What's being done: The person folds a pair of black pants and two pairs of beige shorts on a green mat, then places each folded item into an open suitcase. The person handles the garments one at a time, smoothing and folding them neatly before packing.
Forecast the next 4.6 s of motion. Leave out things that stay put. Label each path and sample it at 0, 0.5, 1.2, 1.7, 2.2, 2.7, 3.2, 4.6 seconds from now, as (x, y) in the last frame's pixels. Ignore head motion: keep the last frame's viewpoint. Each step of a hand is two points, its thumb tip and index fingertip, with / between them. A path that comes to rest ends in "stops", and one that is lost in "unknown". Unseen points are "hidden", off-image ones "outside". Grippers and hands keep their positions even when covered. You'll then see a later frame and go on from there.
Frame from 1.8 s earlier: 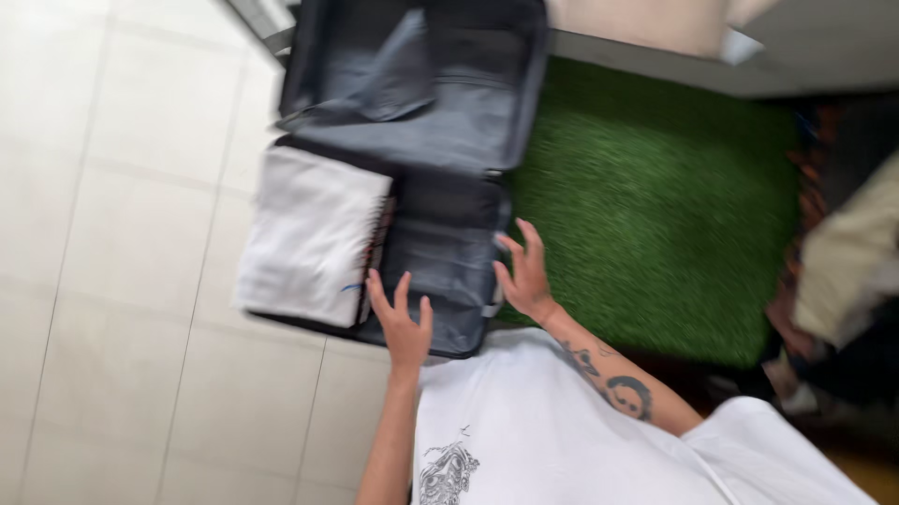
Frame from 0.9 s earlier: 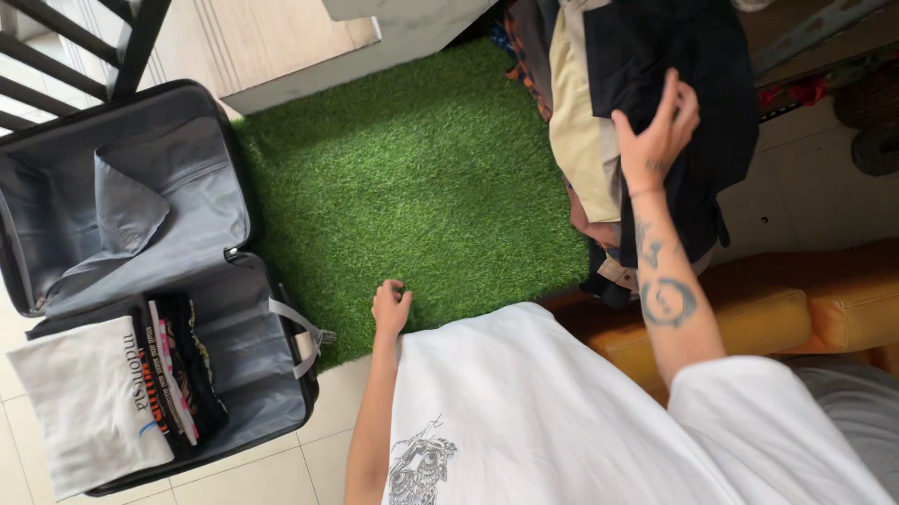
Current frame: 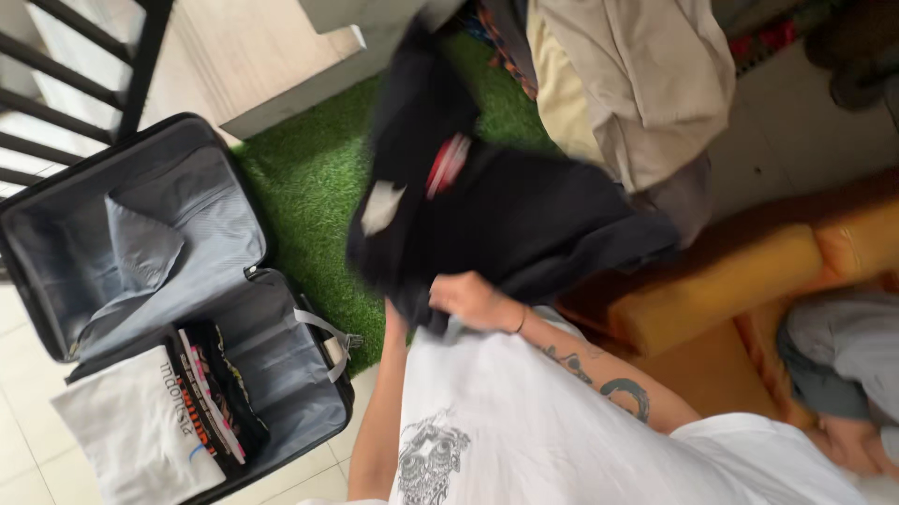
black T-shirt with white CREW print: (485, 203) (443, 283) (554, 205) (438, 172) (454, 274) (445, 174) (444, 172) (410, 155)
left hand: (423, 291)/(405, 272) (408, 265)/(392, 246) (434, 233)/(434, 220) (207, 235)/(212, 210) (237, 276)/(235, 289) (429, 265)/(400, 250) (407, 307)/(387, 292) (409, 320)/(401, 321)
right hand: (436, 302)/(439, 301) (511, 332)/(504, 263) (619, 130)/(607, 115) (629, 56)/(635, 27) (599, 98)/(589, 78) (535, 218)/(551, 187) (565, 226)/(572, 210) (292, 152)/(289, 143)

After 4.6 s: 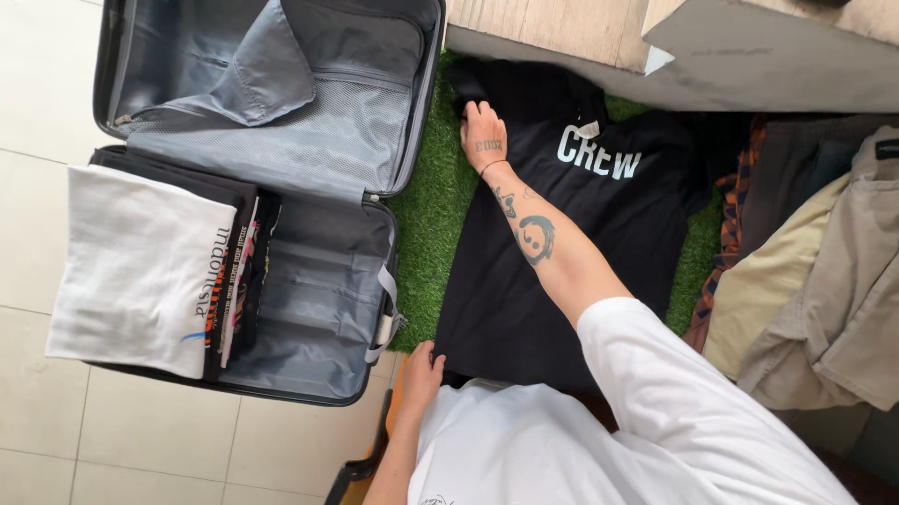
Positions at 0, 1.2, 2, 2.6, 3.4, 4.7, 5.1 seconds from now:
black T-shirt with white CREW print: (569, 224) (597, 245) (606, 249) (606, 241) (628, 256) (634, 250) (624, 249)
left hand: (443, 359)/(434, 353) (473, 386)/(484, 340) (511, 397)/(515, 349) (518, 400)/(521, 351) (719, 203)/(724, 183) (630, 146)/(630, 126) (648, 148)/(637, 151)
right hand: (459, 122)/(464, 111) (611, 100)/(604, 98) (648, 134)/(635, 134) (644, 168)/(652, 164) (661, 345)/(679, 352) (633, 325)/(654, 318) (633, 324)/(653, 317)

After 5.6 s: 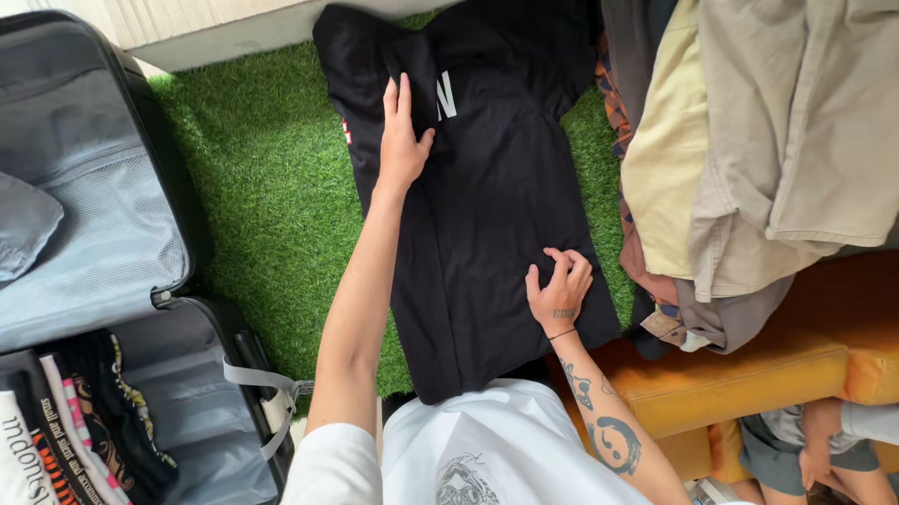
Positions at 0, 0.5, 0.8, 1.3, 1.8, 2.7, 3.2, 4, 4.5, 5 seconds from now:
black T-shirt with white CREW print: (475, 196) (475, 202) (473, 200) (472, 197) (471, 194) (469, 183) (457, 201) (451, 213) (473, 212) (474, 202)
left hand: (431, 135)/(403, 72) (440, 166)/(394, 80) (430, 146)/(394, 70) (415, 91)/(436, 60) (442, 100)/(427, 44) (558, 8)/outside (444, 14)/(452, 12) (417, 66)/(420, 65) (496, 21)/(501, 6) (477, 17)/(482, 8)
right hand: (531, 268)/(547, 252) (532, 268)/(548, 253) (535, 267)/(552, 252) (452, 189)/(465, 172) (442, 162)/(448, 168) (568, 336)/(584, 329) (539, 371)/(539, 361) (525, 368)/(542, 343) (551, 355)/(560, 353) (568, 356)/(574, 356)

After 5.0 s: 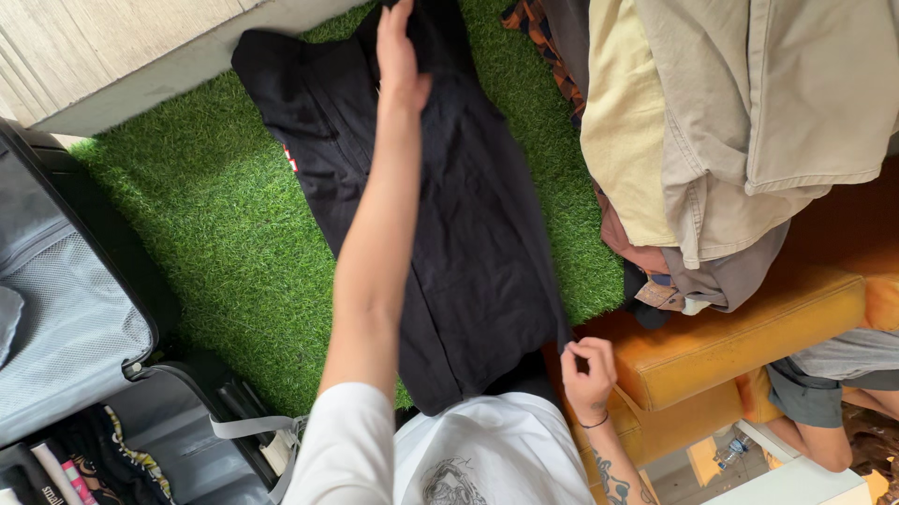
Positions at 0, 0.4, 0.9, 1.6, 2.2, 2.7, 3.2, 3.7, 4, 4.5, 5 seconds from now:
black T-shirt with white CREW print: (442, 210) (421, 224) (411, 221) (413, 211) (406, 208) (411, 207) (409, 208) (414, 205) (412, 208) (413, 211) (416, 218)
left hand: (403, 16)/(408, 4) (321, 71)/(322, 53) (313, 107)/(295, 94) (310, 116)/(296, 94) (308, 120)/(283, 105) (320, 119)/(290, 104) (322, 115)/(305, 97) (305, 115)/(307, 106) (303, 135)/(283, 101) (319, 117)/(266, 87) (332, 111)/(307, 95)
right hand: (569, 345)/(575, 346) (552, 359)/(553, 353) (514, 319)/(515, 315) (372, 23)/(365, 9) (369, 40)/(384, 38) (390, 22)/(399, 28) (378, 7)/(377, 10) (392, 8)/(396, 7) (370, 60)/(372, 18) (345, 124)/(348, 50) (354, 194)/(350, 139)

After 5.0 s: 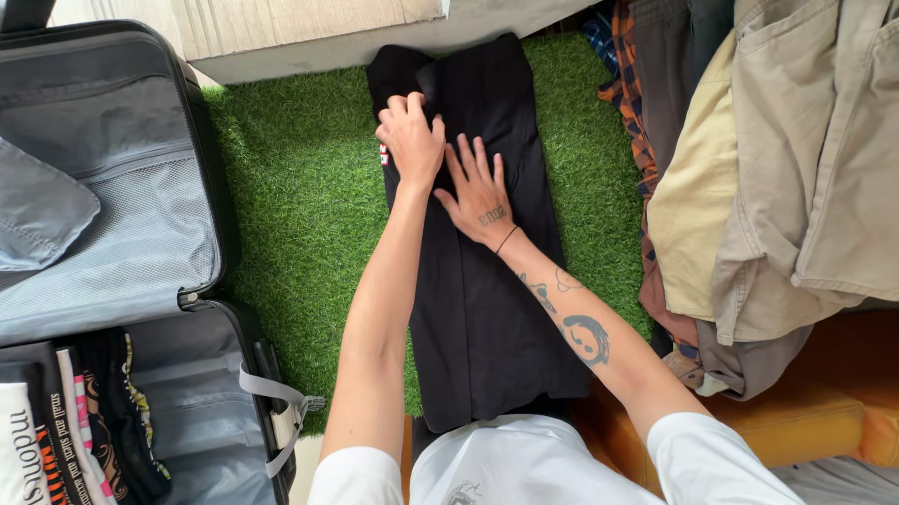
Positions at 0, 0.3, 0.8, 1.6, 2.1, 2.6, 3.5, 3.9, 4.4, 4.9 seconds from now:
black T-shirt with white CREW print: (478, 236) (476, 231) (486, 258) (492, 270) (482, 249) (475, 222) (477, 226) (478, 221) (479, 228) (469, 169)
left hand: (438, 120)/(422, 101) (437, 123)/(407, 87) (478, 384)/(463, 356) (461, 400)/(456, 403) (455, 392)/(445, 382) (443, 373)/(428, 365) (414, 406)/(433, 379) (415, 394)/(446, 363) (417, 395)/(444, 374) (412, 224)/(410, 231)
right hand: (436, 196)/(449, 147) (436, 219)/(444, 173) (500, 367)/(500, 346) (547, 379)/(551, 371) (547, 365)/(556, 353) (551, 344)/(564, 340) (571, 364)/(562, 350) (576, 367)/(551, 350) (574, 373)/(548, 356) (554, 216)/(541, 211)

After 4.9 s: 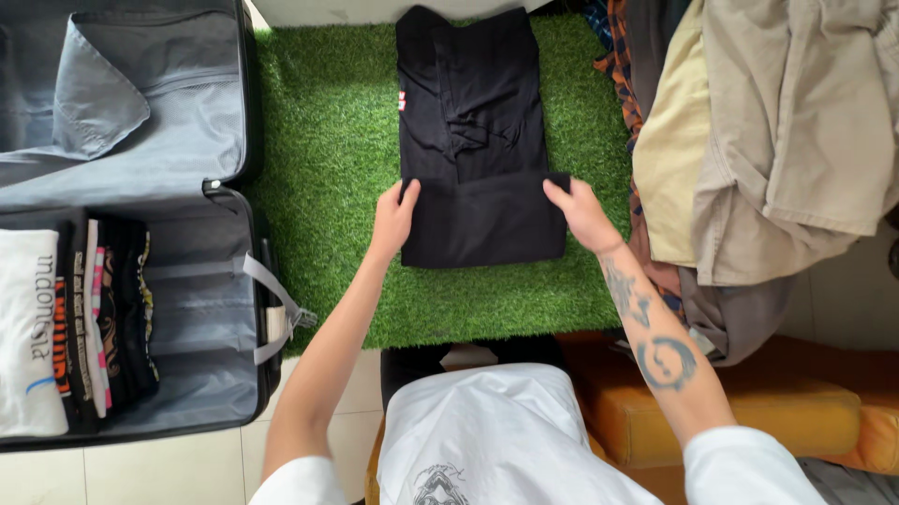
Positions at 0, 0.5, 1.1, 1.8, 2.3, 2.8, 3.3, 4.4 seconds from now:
black T-shirt with white CREW print: (475, 147) (472, 138) (471, 143) (472, 151) (465, 145) (469, 217) (468, 245) (463, 196)
left hand: (418, 182)/(417, 193) (420, 159)/(414, 150) (406, 162)/(405, 164) (410, 155)/(408, 162) (412, 242)/(397, 238) (412, 322)/(402, 307) (412, 364)/(414, 345) (384, 151)/(382, 153)
right hand: (545, 185)/(535, 184) (538, 145)/(533, 141) (545, 146)/(540, 139) (540, 152)/(544, 147) (529, 233)/(545, 233) (533, 304)/(555, 290) (547, 348)/(542, 325) (526, 139)/(534, 155)

